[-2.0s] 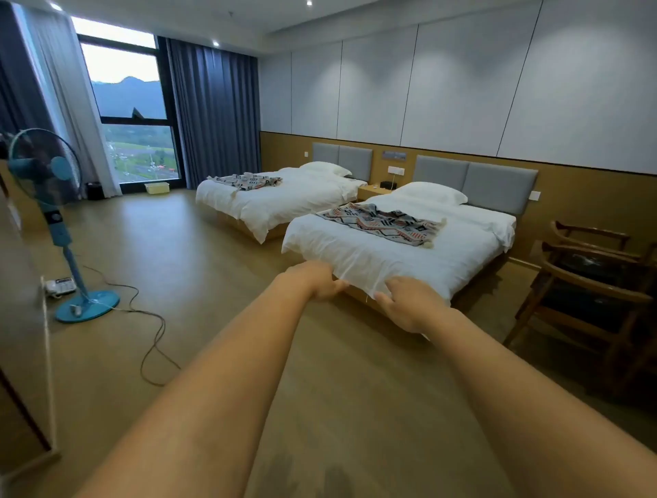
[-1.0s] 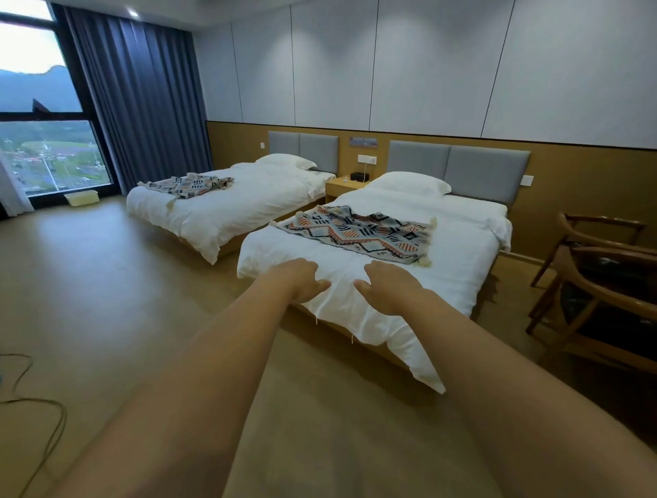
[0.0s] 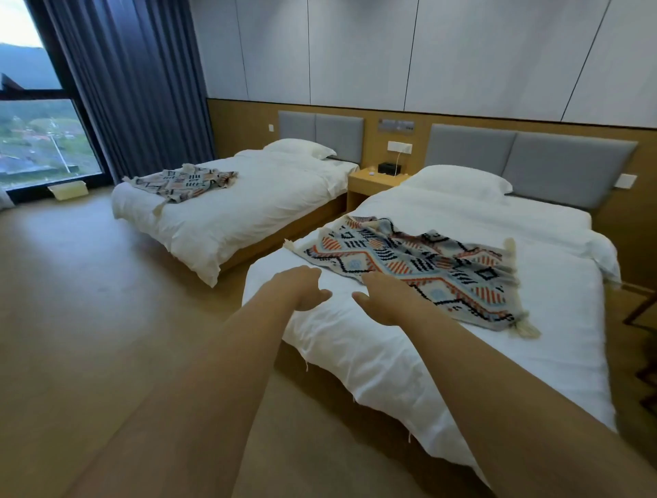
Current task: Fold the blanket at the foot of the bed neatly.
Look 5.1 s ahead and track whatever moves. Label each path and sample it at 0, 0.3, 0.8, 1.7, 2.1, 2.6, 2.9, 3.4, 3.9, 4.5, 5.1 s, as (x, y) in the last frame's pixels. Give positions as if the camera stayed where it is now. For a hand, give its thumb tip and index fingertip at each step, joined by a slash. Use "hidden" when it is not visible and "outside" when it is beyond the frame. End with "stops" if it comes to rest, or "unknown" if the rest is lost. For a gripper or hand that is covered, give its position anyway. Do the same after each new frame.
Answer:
patterned knit blanket with tassels: (416, 265) (416, 265) (416, 265) (416, 265) (416, 265) (397, 260) (386, 260) (398, 264) stops
left hand: (332, 289)/(318, 267) (315, 261)/(307, 248) (298, 225)/(293, 219) (291, 244)/(293, 242) (290, 253)/(297, 247) (275, 248)/(277, 252) (256, 257)/(258, 262) (293, 253)/(297, 251) (378, 269)/(382, 270) (442, 296)/(445, 297) (459, 316)/(467, 312)
right hand: (353, 290)/(364, 277) (327, 257)/(337, 251) (314, 228)/(321, 228) (297, 247)/(304, 248) (306, 260)/(307, 260) (297, 261)/(296, 263) (280, 268)/(281, 271) (301, 257)/(301, 261) (388, 276)/(386, 277) (460, 304)/(463, 308) (510, 325)/(514, 323)

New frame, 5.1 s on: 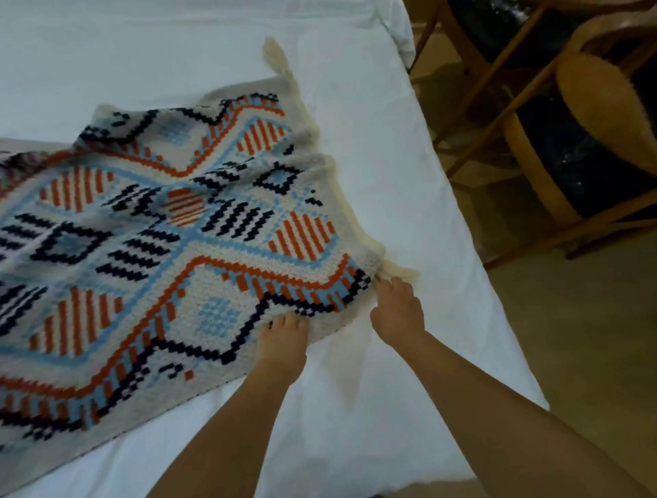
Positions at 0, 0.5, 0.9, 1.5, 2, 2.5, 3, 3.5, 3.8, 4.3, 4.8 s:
patterned knit blanket with tassels: (118, 246) (109, 249) (123, 249) (129, 279) (112, 279) (112, 279) (112, 279) (112, 279) (112, 279) (159, 281) (198, 268)
left hand: (295, 342)/(300, 311) (311, 329)/(315, 311) (331, 373)/(339, 348) (394, 461)/(385, 424) outside outside outside outside outside outside outside
right hand: (380, 305)/(380, 285) (389, 285)/(385, 283) (465, 354)/(457, 352) (492, 427)/(483, 406) (349, 490)/(347, 483) outside outside outside outside outside outside

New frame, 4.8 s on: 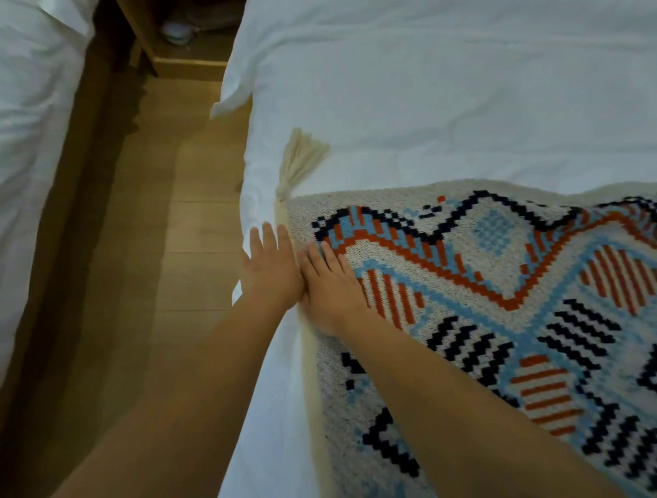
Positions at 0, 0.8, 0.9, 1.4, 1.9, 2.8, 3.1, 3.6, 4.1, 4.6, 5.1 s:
patterned knit blanket with tassels: (544, 349) (544, 349) (544, 349) (543, 338) (541, 319) outside outside outside outside outside outside
left hand: (292, 258)/(275, 220) (518, 292)/(513, 235) (563, 284)/(554, 227) (605, 215)/(588, 200) (549, 163)/(542, 158) outside outside outside outside outside outside
right hand: (298, 280)/(300, 243) (581, 284)/(586, 236) (620, 275)/(621, 230) outside/(652, 193) (621, 172)/(619, 168) outside outside outside outside outside outside

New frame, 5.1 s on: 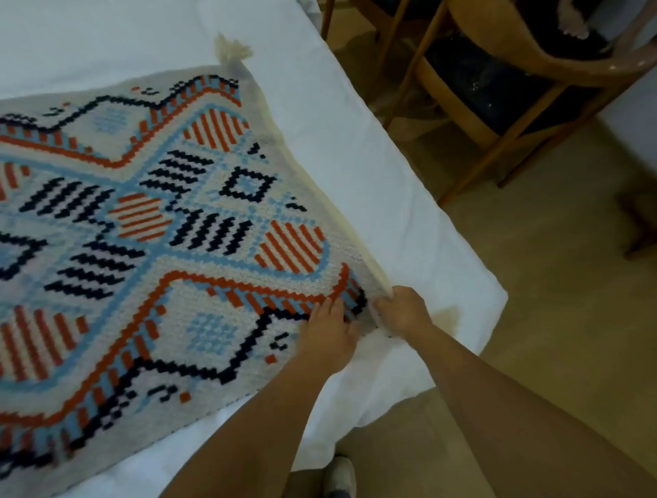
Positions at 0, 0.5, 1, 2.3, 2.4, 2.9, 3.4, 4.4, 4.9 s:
patterned knit blanket with tassels: (113, 262) outside outside outside outside outside outside outside outside
left hand: (353, 320)/(338, 300) (276, 346)/(283, 348) outside outside outside outside outside outside outside
right hand: (375, 297)/(380, 306) (271, 343)/(277, 355) outside outside outside outside outside outside outside

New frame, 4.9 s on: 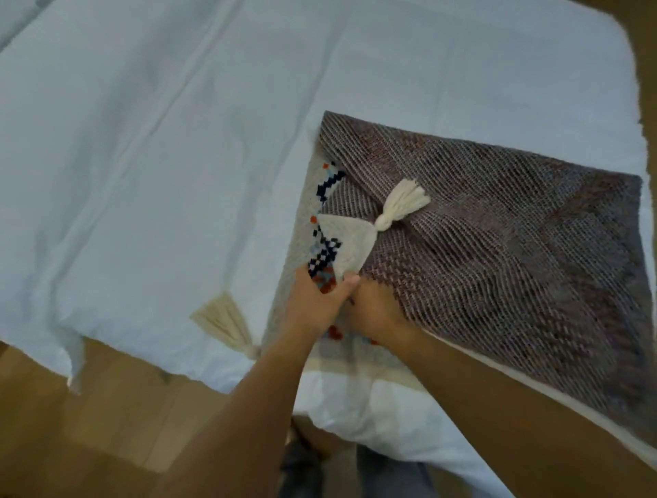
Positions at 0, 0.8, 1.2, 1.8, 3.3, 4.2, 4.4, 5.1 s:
patterned knit blanket with tassels: (472, 272) (455, 265) (447, 263) (462, 271) (416, 251) (407, 263) (407, 263) (455, 218)
left hand: (358, 273)/(333, 257) (277, 355)/(279, 349) (249, 407)/(256, 384) (305, 303)/(301, 303) (306, 185)/(302, 198) (482, 228)/(474, 211) (573, 252)/(560, 233) (626, 249)/(611, 245)
right hand: (340, 292)/(345, 294) (294, 321)/(295, 312) (253, 368)/(259, 365) (286, 352)/(281, 360) (311, 135)/(304, 135) (486, 239)/(493, 221) (571, 274)/(578, 257) (618, 297)/(621, 305)

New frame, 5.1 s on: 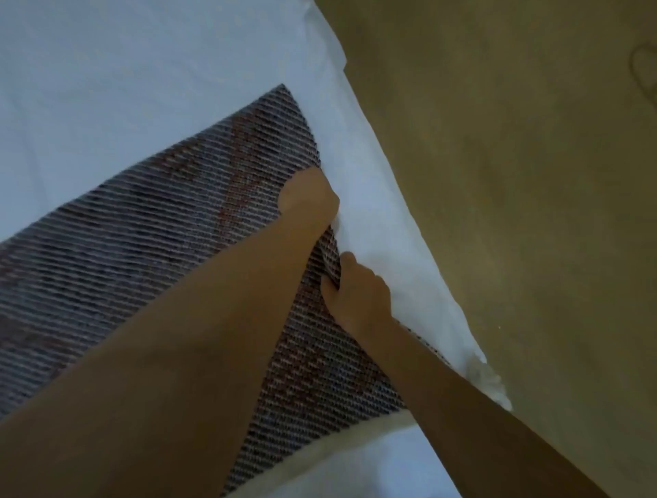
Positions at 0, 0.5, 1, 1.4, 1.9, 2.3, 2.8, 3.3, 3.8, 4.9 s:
patterned knit blanket with tassels: (195, 241) (196, 298) (160, 349) (146, 354) (113, 368) (92, 385) (105, 373) (105, 373) (123, 352) (39, 442)
left hand: (321, 190)/(313, 189) (78, 253)/(97, 258) outside outside outside outside outside outside outside outside
right hand: (324, 269)/(338, 269) (90, 383)/(111, 354) outside outside outside outside outside outside outside/(30, 247) outside

